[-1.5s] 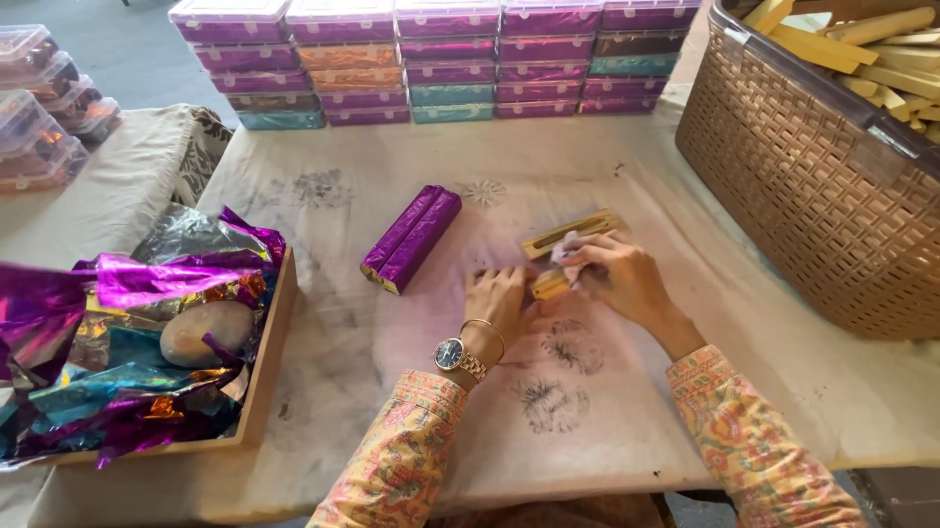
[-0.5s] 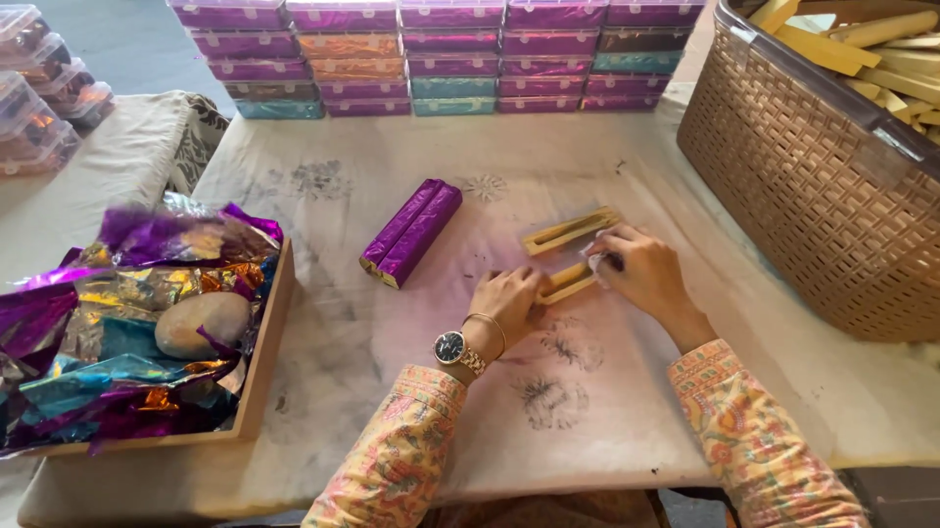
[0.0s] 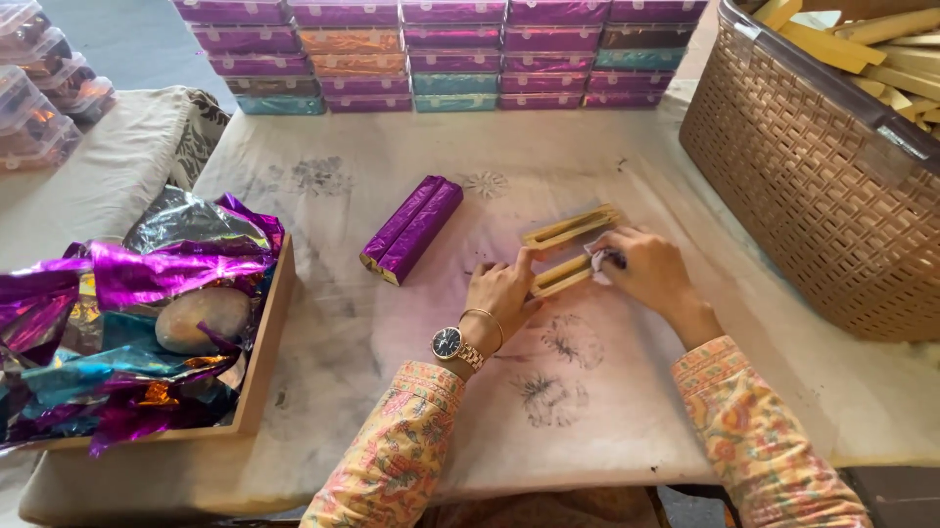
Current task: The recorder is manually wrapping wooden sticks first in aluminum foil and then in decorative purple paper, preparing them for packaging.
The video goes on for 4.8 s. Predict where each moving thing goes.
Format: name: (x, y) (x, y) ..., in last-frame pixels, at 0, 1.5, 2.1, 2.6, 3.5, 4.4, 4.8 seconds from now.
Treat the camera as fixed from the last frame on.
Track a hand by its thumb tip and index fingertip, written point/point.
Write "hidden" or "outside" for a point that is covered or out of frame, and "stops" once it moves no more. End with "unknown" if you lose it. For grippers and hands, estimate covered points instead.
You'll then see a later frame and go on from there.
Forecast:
slotted yellow wooden stick: (570, 271) (547, 281) (547, 277) (647, 201) (669, 248) stops
slotted yellow wooden stick: (570, 227) (570, 227) (570, 227) (570, 227) (568, 232) (576, 260) (565, 269)
pale lilac cloth: (604, 264) (572, 293) (573, 294) (653, 235) (578, 254) (549, 260) (554, 262)
left hand: (543, 300)/(537, 257) (541, 301)/(537, 260) (533, 292)/(532, 255) (522, 247)/(513, 221) (527, 269)/(526, 254) (534, 285)/(528, 255) (534, 295)/(528, 254)
right hand: (595, 265)/(591, 253) (564, 293)/(562, 271) (564, 294)/(561, 267) (642, 228)/(654, 215) (582, 264)/(567, 231) (540, 305)/(539, 280) (555, 294)/(553, 272)

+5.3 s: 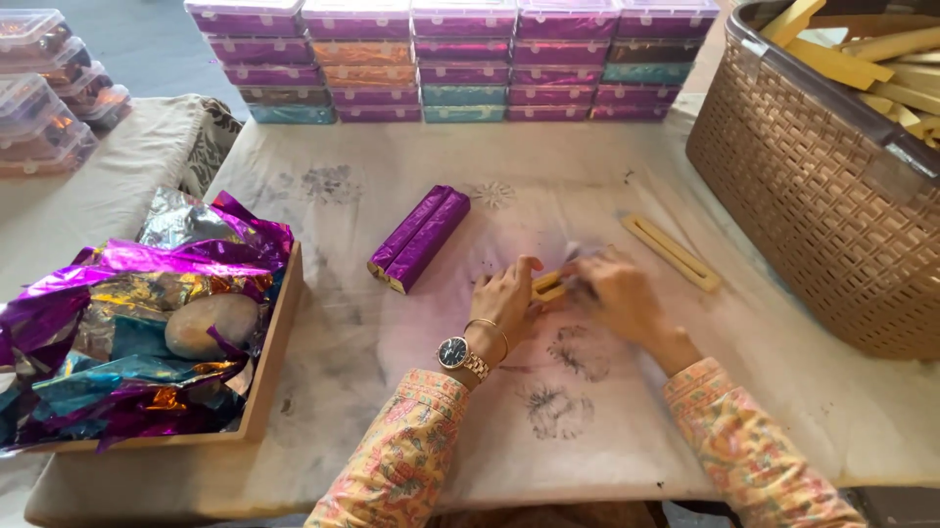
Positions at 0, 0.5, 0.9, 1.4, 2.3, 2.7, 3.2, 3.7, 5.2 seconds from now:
slotted yellow wooden stick: (564, 279) (567, 276) (567, 275) (571, 274) (570, 276) (571, 273) (573, 274) (568, 277) (586, 269)
pale lilac cloth: (580, 264) (594, 237) (584, 257) (559, 271) (593, 257) (598, 265) (604, 264) (588, 275) (547, 288)
right hand: (576, 285)/(575, 269) (615, 232)/(610, 225) (602, 289)/(590, 259) (569, 294)/(555, 279) (603, 258)/(593, 238) (601, 269)/(605, 256) (601, 269)/(600, 256) (579, 281)/(577, 269) (551, 300)/(543, 283)

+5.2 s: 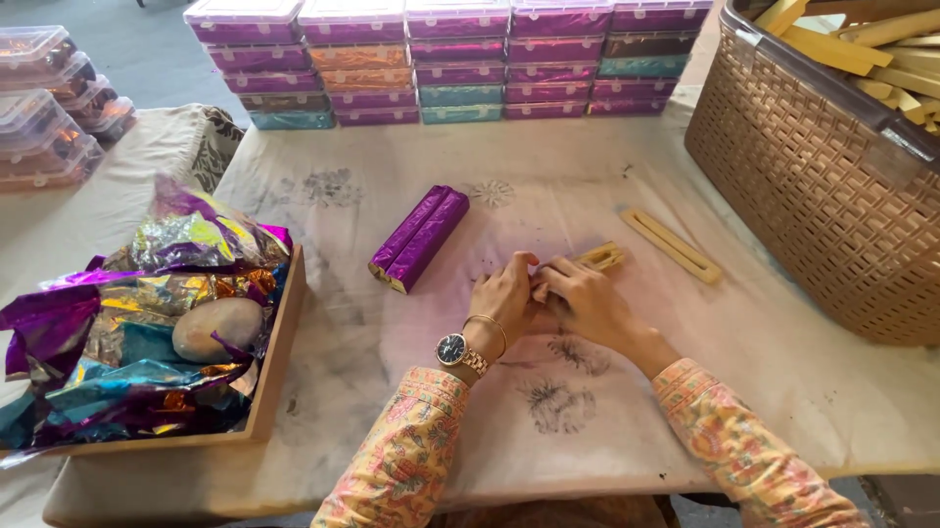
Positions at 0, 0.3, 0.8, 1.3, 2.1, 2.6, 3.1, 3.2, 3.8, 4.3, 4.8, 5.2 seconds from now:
slotted yellow wooden stick: (585, 264) (571, 273) (564, 275) (559, 279) (563, 265) (561, 271) (578, 257) (561, 271) (561, 267) (572, 264) (575, 256) (567, 265)
pale lilac cloth: (546, 285) (599, 270) (586, 271) (579, 284) (587, 249) (573, 261) (557, 278) (575, 266) (586, 262) (566, 282) (556, 285) (601, 247)
left hand: (538, 298)/(531, 262) (541, 299)/(532, 262) (541, 299)/(530, 262) (538, 299)/(530, 262) (535, 296)/(524, 280) stops
right hand: (550, 296)/(542, 279) (589, 265)/(590, 254) (580, 271)/(575, 252) (572, 282)/(565, 266) (591, 269)/(577, 243) (576, 279)/(566, 270) (562, 295)/(543, 281) (583, 274)/(566, 265) (585, 266)/(571, 256) (568, 285)/(551, 272) (552, 295)/(536, 281) (612, 251)/(600, 233)

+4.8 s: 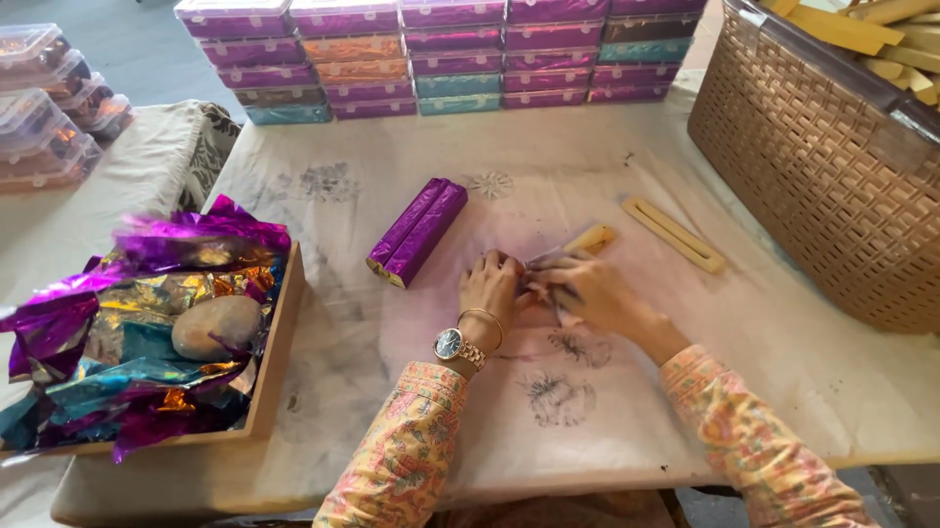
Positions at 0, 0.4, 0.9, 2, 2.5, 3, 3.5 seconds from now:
slotted yellow wooden stick: (674, 233) (674, 233) (668, 232) (562, 260) (564, 264) (574, 262) (575, 260)
slotted yellow wooden stick: (576, 249) (567, 259) (563, 252) (561, 278) (563, 275) (573, 273) (574, 272)
pale lilac cloth: (555, 279) (602, 240) (760, 219) (744, 225) stops
left hand: (536, 300)/(516, 272) (539, 295)/(520, 275) (526, 271)/(516, 274) (521, 285)/(518, 237) (523, 281)/(530, 259) (524, 280)/(523, 257) (524, 282)/(522, 255)
right hand: (552, 289)/(536, 275) (613, 243)/(601, 225) (678, 214)/(679, 195) (579, 261)/(569, 248) (576, 290)/(568, 252) (607, 286)/(595, 250) (614, 286)/(601, 252)

